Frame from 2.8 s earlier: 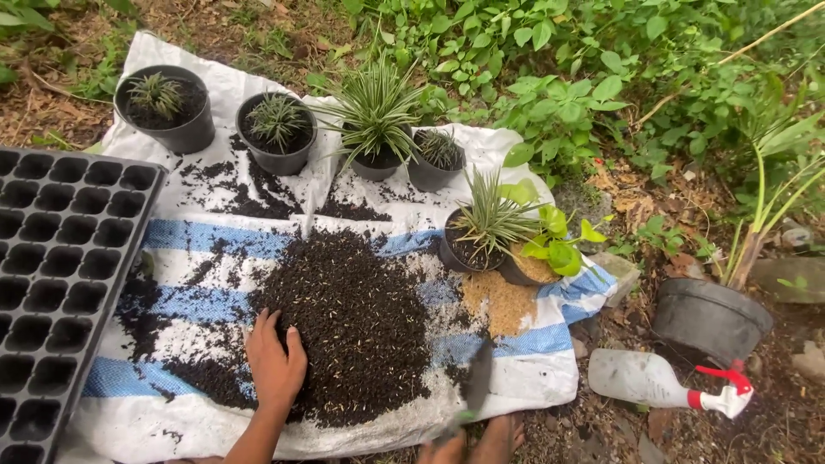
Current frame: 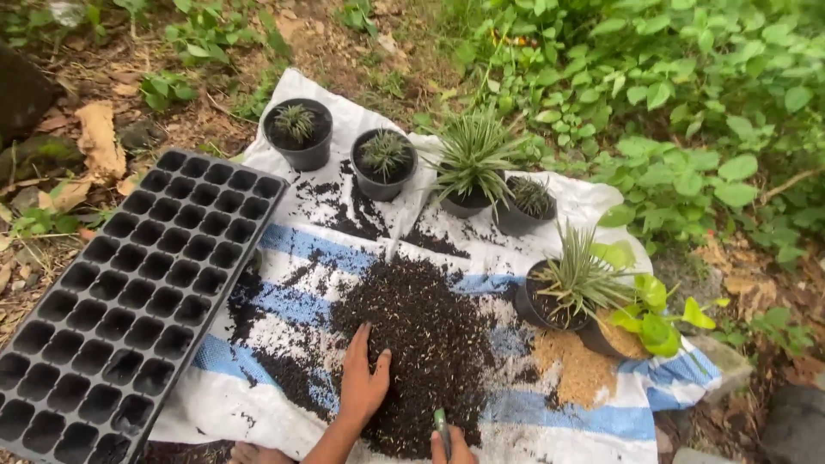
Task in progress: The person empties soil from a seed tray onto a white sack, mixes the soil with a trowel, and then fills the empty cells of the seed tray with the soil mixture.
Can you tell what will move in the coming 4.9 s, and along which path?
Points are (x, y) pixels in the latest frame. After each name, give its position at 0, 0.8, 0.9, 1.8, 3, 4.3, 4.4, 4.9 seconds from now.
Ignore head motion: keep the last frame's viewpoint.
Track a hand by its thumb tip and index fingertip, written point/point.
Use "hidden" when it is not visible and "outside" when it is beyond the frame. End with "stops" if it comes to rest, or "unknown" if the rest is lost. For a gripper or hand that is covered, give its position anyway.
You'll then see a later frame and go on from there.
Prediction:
garden trowel with green and black handle: (440, 410) (491, 360) (496, 354) (487, 297) (430, 328) (360, 256) (344, 268) (398, 277)
pile of dark soil mixture: (415, 351) (409, 352) (411, 353) (413, 346) (403, 359) (377, 345) (366, 349) (374, 359)
left hand: (386, 353)/(366, 325) (366, 358)/(348, 339) (383, 378)/(350, 354) (346, 321)/(335, 304) (354, 312)/(360, 305) (331, 316)/(333, 292) (312, 315)/(312, 290) (270, 312)/(254, 295)
right hand: (438, 435)/(441, 432) (483, 401)/(488, 397) (488, 394)/(493, 388) (495, 338)/(507, 325) (456, 364)/(458, 348) (383, 289)/(386, 268) (371, 294)/(371, 277) (418, 309)/(423, 295)

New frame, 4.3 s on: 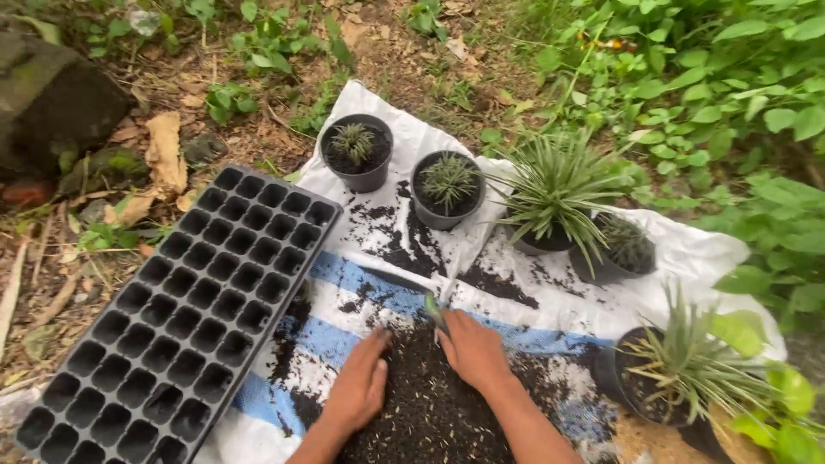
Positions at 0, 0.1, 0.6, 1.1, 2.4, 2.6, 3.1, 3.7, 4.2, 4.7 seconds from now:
garden trowel with green and black handle: (419, 294) (401, 304) (459, 319) (501, 366) (542, 426) (556, 432) (534, 443) (498, 463) outside (520, 458)
pile of dark soil mixture: (432, 400) (419, 402) (427, 410) (451, 426) (451, 420) (445, 414) (449, 416) (437, 411) (431, 401) (436, 404)
left hand: (385, 361)/(387, 331) (365, 357)/(366, 327) (322, 345)/(308, 321) (394, 383)/(400, 347) (381, 396)/(366, 368) (389, 402)/(373, 373) (385, 400)/(392, 379) (416, 435)/(407, 406) outside/(410, 428) (403, 432)/(388, 397)
right hand: (442, 333)/(446, 309) (428, 338)/(429, 317) (480, 361)/(486, 342) (528, 410)/(530, 391) outside/(559, 463) outside outside outside outside outside

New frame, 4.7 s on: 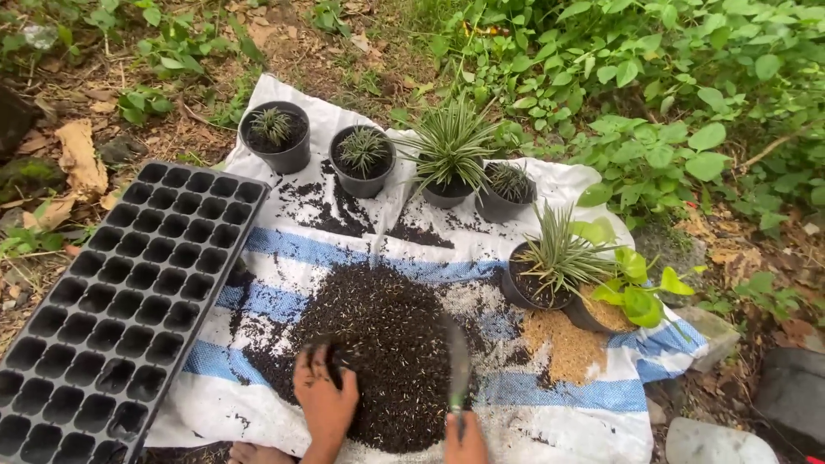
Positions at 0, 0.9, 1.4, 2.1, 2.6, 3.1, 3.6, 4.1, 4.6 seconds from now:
garden trowel with green and black handle: (459, 382) (453, 367) (471, 336) (439, 333) (460, 376) (486, 331) (494, 340) stops
pile of dark soil mixture: (382, 353) (385, 359) (385, 358) (379, 371) (395, 390) (392, 382) (382, 386) stops
left hand: (349, 371)/(332, 346) (343, 337)/(318, 315) (327, 316)/(331, 308) (364, 290)/(372, 277) (360, 340)/(368, 325) (334, 366)/(336, 367) outside outside outside
right hand: (449, 418)/(452, 419) (453, 412)/(458, 403) (473, 379)/(482, 367) (461, 361)/(459, 338) (487, 401)/(487, 390) (499, 369)/(503, 353) outside outside outside

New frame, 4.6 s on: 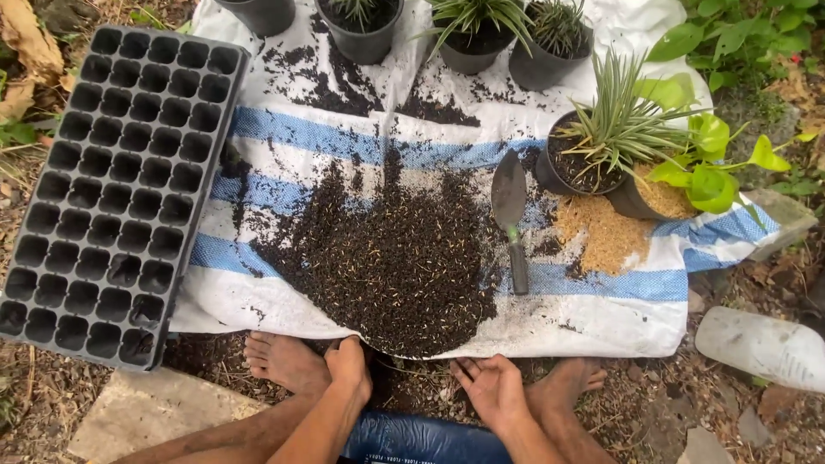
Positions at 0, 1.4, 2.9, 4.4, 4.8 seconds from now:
left hand: (351, 339)/(349, 334) (354, 349)/(363, 334) (361, 348)/(365, 352) (387, 377)/(377, 374) (383, 366)/(379, 350)
right hand: (483, 363)/(489, 361) (501, 374)/(500, 361) (484, 394)/(493, 399) (454, 384)/(457, 380) (463, 385)/(464, 366)

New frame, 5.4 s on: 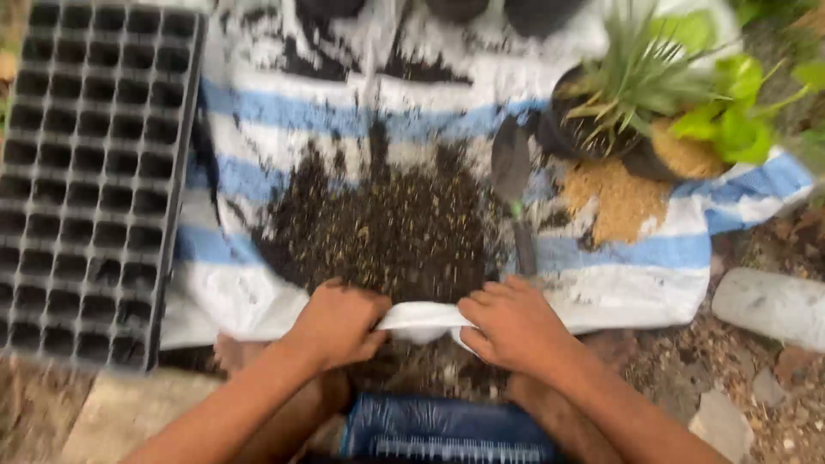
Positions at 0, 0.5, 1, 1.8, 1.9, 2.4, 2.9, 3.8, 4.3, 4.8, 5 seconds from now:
garden trowel with green and black handle: (513, 193) (513, 193) (508, 175) (395, 327) (393, 319) (393, 350) (369, 325) (447, 290) (476, 315) (495, 320) (506, 312)
white sack with blue stripes: (405, 144) (394, 114) (390, 128) (378, 132) (379, 136) (378, 134) (382, 134) (380, 129) (387, 122) stops
pile of dark soil mixture: (384, 235) (384, 235) (384, 235) (373, 235) (373, 229) (369, 220) (373, 211) (364, 208) (374, 210) stops
left hand: (377, 335)/(371, 320) (380, 364)/(379, 347) (372, 379)/(376, 366) (361, 399)/(367, 389) (364, 396)/(367, 386) (364, 398)/(368, 383) (358, 412)/(367, 387) (377, 399)/(401, 370) (415, 383)/(431, 352) (405, 378)/(429, 346) (416, 382)/(432, 341)
right hand: (465, 329)/(475, 317) (435, 370)/(441, 343) (509, 211)/(532, 180) (432, 322)/(450, 305) (432, 312)/(449, 294) (442, 338)/(454, 322) (406, 317)/(417, 300) (486, 284)/(493, 265) (508, 309)/(522, 288) (531, 309)/(541, 287) (543, 305)/(560, 289)

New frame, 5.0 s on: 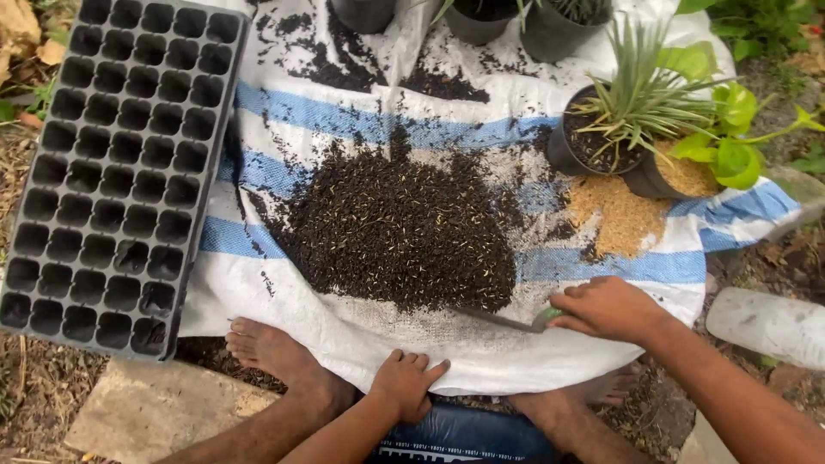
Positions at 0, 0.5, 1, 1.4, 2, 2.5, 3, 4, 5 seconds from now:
garden trowel with green and black handle: (522, 324) (490, 291) (508, 227) (502, 236) (541, 274) (564, 264) (539, 245) (539, 202) (539, 202)
white sack with blue stripes: (418, 157) (407, 165) (401, 167) (407, 163) (408, 152) (415, 158) (404, 162) (428, 162) (401, 155)
left hand: (428, 399)/(443, 360) (414, 374)/(396, 369) (248, 299)/(240, 299) (237, 315)/(233, 334) (208, 316)/(239, 311) (195, 324)/(186, 336) (174, 332)/(190, 326) (234, 346)/(237, 342) (296, 277)/(299, 263)
right hand: (554, 323)/(569, 310) (535, 304)/(553, 292) (539, 252)/(547, 246) (541, 257)/(549, 256) (566, 278)/(576, 275) (585, 267)/(594, 267) (567, 260)/(579, 265) (666, 288)/(661, 292) (606, 323)/(597, 319)

